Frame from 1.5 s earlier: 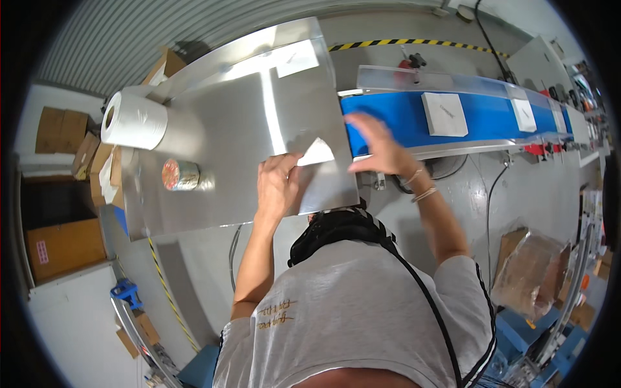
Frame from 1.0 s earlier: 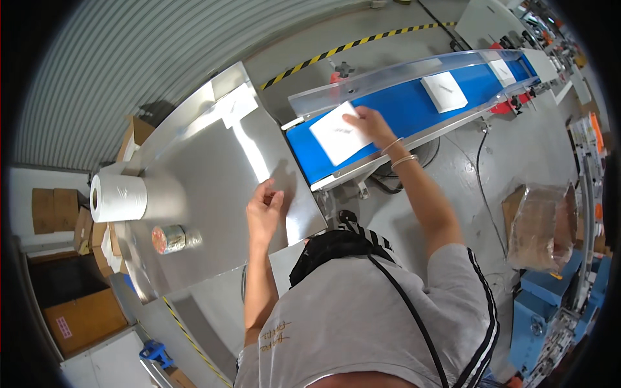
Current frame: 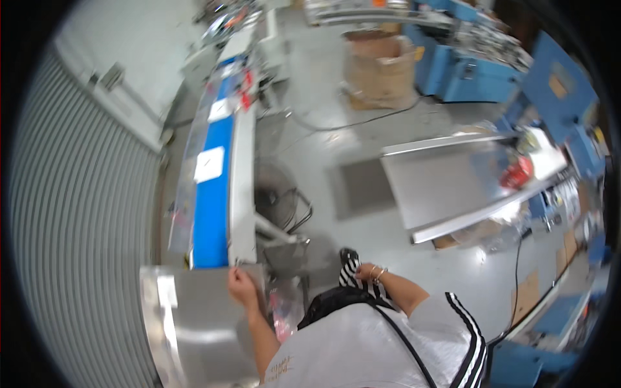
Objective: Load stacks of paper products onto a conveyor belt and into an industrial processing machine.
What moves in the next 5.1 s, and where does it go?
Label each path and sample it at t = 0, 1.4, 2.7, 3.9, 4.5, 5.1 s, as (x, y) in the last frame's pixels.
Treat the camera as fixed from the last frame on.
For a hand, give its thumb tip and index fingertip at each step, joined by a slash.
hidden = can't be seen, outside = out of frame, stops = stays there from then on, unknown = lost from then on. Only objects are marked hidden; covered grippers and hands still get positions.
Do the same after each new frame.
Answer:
left hand: (238, 270)/(236, 266) (479, 182)/(477, 178) (508, 197)/(501, 179) (518, 193)/(507, 174) stops
right hand: (353, 278)/(356, 276) (506, 224)/(503, 226) (522, 188)/(525, 174) (527, 201)/(531, 188) (533, 196)/(534, 188) (547, 179)/(548, 175)

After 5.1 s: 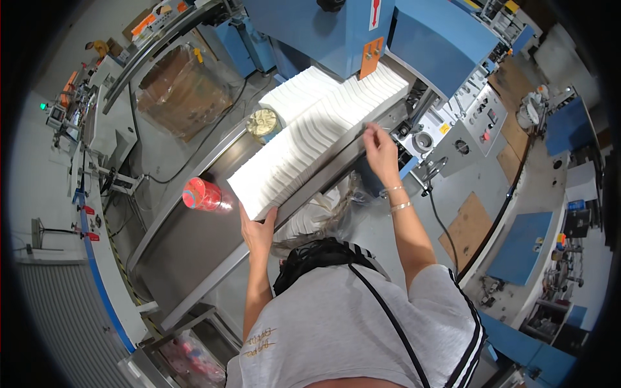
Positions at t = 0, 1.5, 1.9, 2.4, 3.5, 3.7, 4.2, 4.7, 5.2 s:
long row of white napkins: (303, 147) (306, 146) (300, 152) (302, 150) (229, 204) (224, 209) (231, 202) (229, 204) (215, 230)
red cylindrical can: (202, 194) (202, 194) (202, 194) (202, 194) (202, 194) (200, 185) (249, 137) (340, 123) (340, 123)
right hand: (364, 138)/(367, 127) (367, 114)/(372, 110) (355, 114)/(366, 111) (347, 125)/(357, 115) (246, 166)/(257, 131) (203, 196)/(207, 171) (243, 154)/(247, 107) (279, 128)/(287, 126) (229, 191)/(245, 177)

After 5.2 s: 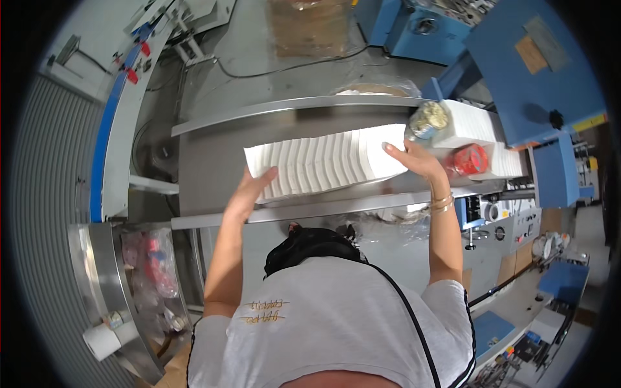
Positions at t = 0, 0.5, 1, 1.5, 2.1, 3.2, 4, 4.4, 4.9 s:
long row of white napkins: (328, 162) (289, 168) (194, 171) (109, 268) (112, 287) (108, 279) (109, 267) (107, 279) (98, 279)
gold tin with red patterned lid: (114, 319) (114, 319) (114, 319) (114, 319) (114, 319) (114, 319) (114, 319) (108, 324) (99, 319)
left hand: (273, 169)/(262, 160) (244, 173)/(245, 164) (166, 201)/(159, 185) (109, 292)/(111, 286) (113, 296)/(138, 301) (103, 228)/(113, 233) (106, 301)/(115, 311) (104, 310)/(104, 319) (103, 244)/(95, 244)
right hand: (387, 145)/(388, 140) (332, 158)/(337, 149) (237, 143)/(244, 120) (102, 241)/(105, 235) (94, 277)/(93, 267) (109, 224)/(102, 232) (109, 228)/(103, 227) (109, 244)/(102, 243) (105, 233)/(97, 237)

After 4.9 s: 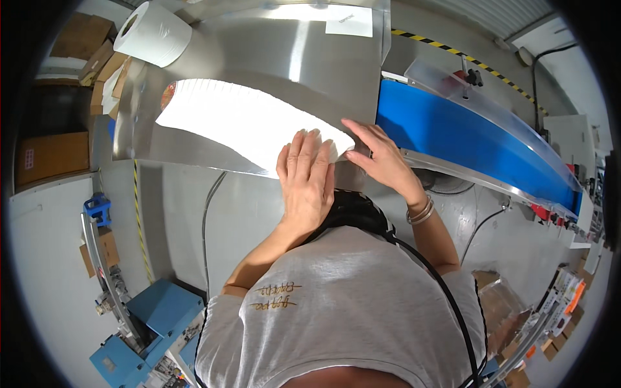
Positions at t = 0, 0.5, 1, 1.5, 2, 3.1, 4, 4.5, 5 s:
long row of white napkins: (252, 118) (250, 121) (251, 120) (251, 114) (242, 117) (234, 115) (229, 109) (227, 111) (217, 108)
small white napkin stack: hidden (350, 154) (425, 121) (503, 152) (503, 152) (503, 152) hidden hidden hidden
small white napkin stack: hidden hidden hidden (380, 169) (460, 133) (574, 204) (574, 204) (574, 204) hidden
small white napkin stack: hidden hidden hidden hidden (328, 150) (562, 192) stops
small white napkin stack: hidden hidden hidden hidden hidden (328, 146) (489, 145) stops
small white napkin stack: hidden hidden hidden hidden hidden hidden (296, 152) (419, 115) (550, 181)
left hand: (326, 168)/(329, 142) (325, 167)/(334, 153) (313, 164)/(318, 147) (316, 166)/(323, 147) (302, 162)/(310, 146) (299, 160)/(306, 147) (290, 147)/(292, 131) (278, 144)/(283, 129) (276, 138)/(273, 121)
right hand: (350, 156)/(346, 122) (358, 161)/(358, 130) (438, 118)/(439, 120) (349, 160)/(346, 138) (439, 126)/(456, 112) (339, 152)/(332, 126) (329, 141)/(327, 117) (425, 113)/(442, 103) (350, 124)/(353, 113)

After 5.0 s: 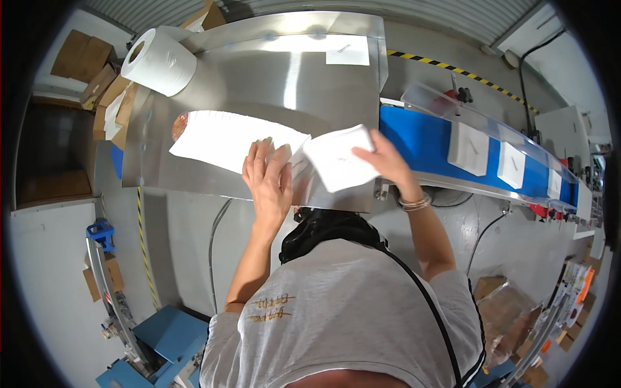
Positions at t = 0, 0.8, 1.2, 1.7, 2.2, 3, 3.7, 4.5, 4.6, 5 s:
long row of white napkins: (233, 139) (231, 138) (231, 137) (228, 136) (224, 137) (217, 136) (217, 134) (215, 132) (214, 132) (210, 132)
small white napkin stack: (340, 158) (538, 195) (538, 195) (538, 195) (538, 195) (538, 195) hidden hidden hidden hidden
small white napkin stack: hidden (305, 158) (420, 146) (496, 203) (496, 203) (496, 203) (496, 203) hidden hidden hidden
small white napkin stack: hidden hidden (161, 187) (341, 149) (461, 190) (461, 190) (461, 190) (461, 190) (461, 190) hidden
small white napkin stack: hidden hidden hidden hidden (260, 165) (506, 184) stops
small white napkin stack: hidden hidden hidden hidden hidden (243, 154) (412, 134) (497, 161) stops
small white napkin stack: hidden hidden hidden hidden hidden hidden hidden (365, 131) (404, 129) (558, 184)
left hand: (288, 167)/(286, 151) (281, 163)/(278, 145) (279, 163)/(285, 150) (272, 161)/(271, 146) (272, 165)/(280, 152) (264, 157)/(269, 144) (252, 152)/(253, 137) (247, 148)/(247, 134) (247, 147)/(249, 134) (252, 150)/(256, 136)
right hand: (355, 150)/(356, 140) (348, 145)/(349, 137) (403, 136)/(414, 118) (380, 134)/(386, 138) (320, 157)/(313, 131) (348, 141)/(349, 114) (426, 129)/(445, 125) (385, 124)/(389, 122) (409, 126)/(419, 124) (291, 145)/(285, 124)

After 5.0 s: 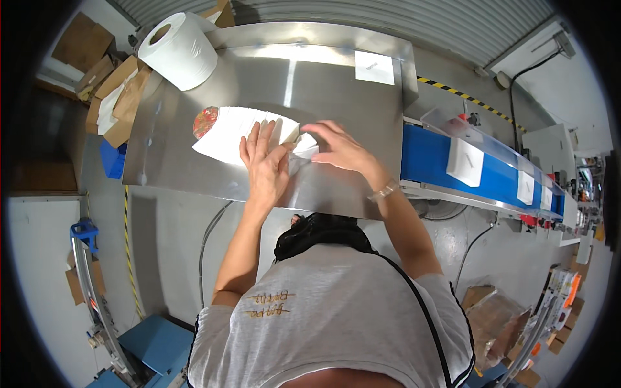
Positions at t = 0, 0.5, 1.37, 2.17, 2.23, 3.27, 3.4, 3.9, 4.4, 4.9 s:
small white napkin stack: (305, 147) (412, 148) (540, 186) (540, 186) (540, 186) (540, 186) (540, 186) (540, 186) hidden hidden
small white napkin stack: hidden hidden (393, 144) (532, 184) (532, 184) (532, 184) (532, 184) (532, 184) (532, 184) hidden
small white napkin stack: hidden hidden hidden (337, 151) (363, 148) (481, 169) stops
small white napkin stack: hidden hidden hidden hidden hidden (382, 142) (420, 151) (441, 155) stops
small white napkin stack: hidden hidden hidden hidden hidden hidden hidden (265, 130) (417, 145) (468, 162)
left hand: (283, 156)/(290, 142) (270, 149)/(274, 134) (260, 147)/(261, 131) (254, 144)/(250, 127) (250, 145)/(251, 129) (243, 141)/(245, 127) (243, 142)/(247, 129) (247, 144)/(241, 125) (232, 142)/(235, 130) (238, 145)/(242, 134)
right hand: (319, 155)/(315, 134) (423, 142)/(430, 145) (406, 142)/(410, 144) (342, 138)/(344, 138) (378, 137)/(379, 141) (404, 136)/(402, 136) (423, 143)/(436, 141) (271, 142)/(269, 122) (430, 148)/(442, 141) (266, 142)/(260, 119)

